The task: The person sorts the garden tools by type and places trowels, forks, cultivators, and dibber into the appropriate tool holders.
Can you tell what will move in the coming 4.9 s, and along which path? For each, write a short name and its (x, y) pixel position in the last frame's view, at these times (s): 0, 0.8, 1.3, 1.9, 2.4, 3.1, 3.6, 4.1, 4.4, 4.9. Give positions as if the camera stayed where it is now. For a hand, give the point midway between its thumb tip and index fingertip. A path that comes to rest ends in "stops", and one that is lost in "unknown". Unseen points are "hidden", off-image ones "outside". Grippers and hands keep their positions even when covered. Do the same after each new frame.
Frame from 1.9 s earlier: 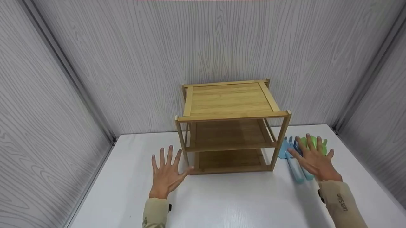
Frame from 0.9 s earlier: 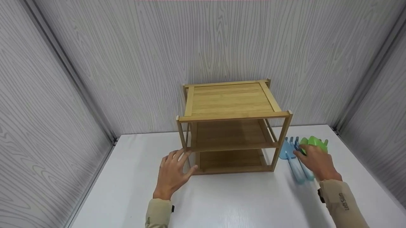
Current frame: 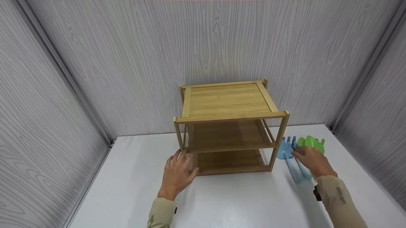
right hand: (289, 149) (290, 154) (292, 156) (290, 160) (289, 161) (287, 164) (289, 163) stops

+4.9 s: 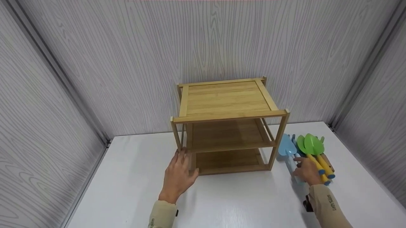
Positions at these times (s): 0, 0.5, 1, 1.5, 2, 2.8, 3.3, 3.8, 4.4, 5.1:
light blue trowel: (291, 156) (291, 153) (291, 153) (294, 153) (296, 152) (289, 149) (278, 147) (267, 145) (258, 144) (252, 142)
right hand: (291, 164) (292, 160) (292, 161) (294, 161) (295, 159) (289, 155) (278, 154) (268, 152) (261, 151) (254, 150)

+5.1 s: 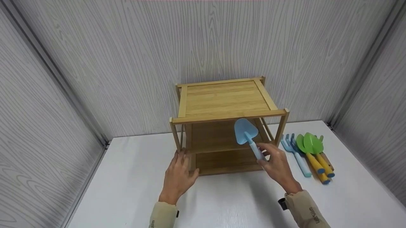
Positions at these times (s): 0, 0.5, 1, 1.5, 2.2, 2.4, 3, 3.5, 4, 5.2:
light blue trowel: (251, 142) (246, 143) (238, 143) (229, 143) (221, 144) (219, 143) (212, 138) (208, 133) (207, 122) (202, 99)
right hand: (254, 150) (249, 150) (242, 150) (235, 151) (227, 151) (226, 151) (217, 149) (212, 145) (210, 133) (200, 105)

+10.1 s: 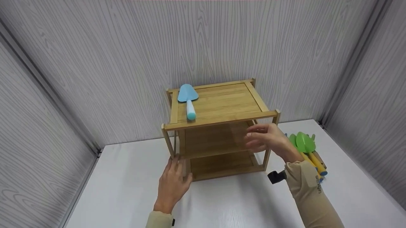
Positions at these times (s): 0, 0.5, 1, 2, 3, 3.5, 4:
right hand: (245, 130) (254, 136) (263, 139) (278, 140) (291, 141) (296, 143) (300, 144)

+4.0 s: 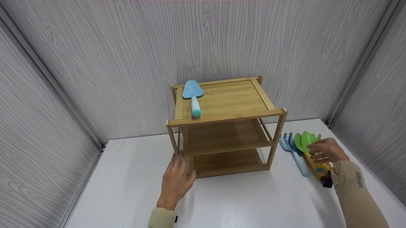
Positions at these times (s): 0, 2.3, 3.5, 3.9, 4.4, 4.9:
green trowel with yellow handle: (312, 149) hidden (299, 153) (298, 153) (295, 150) (292, 151)

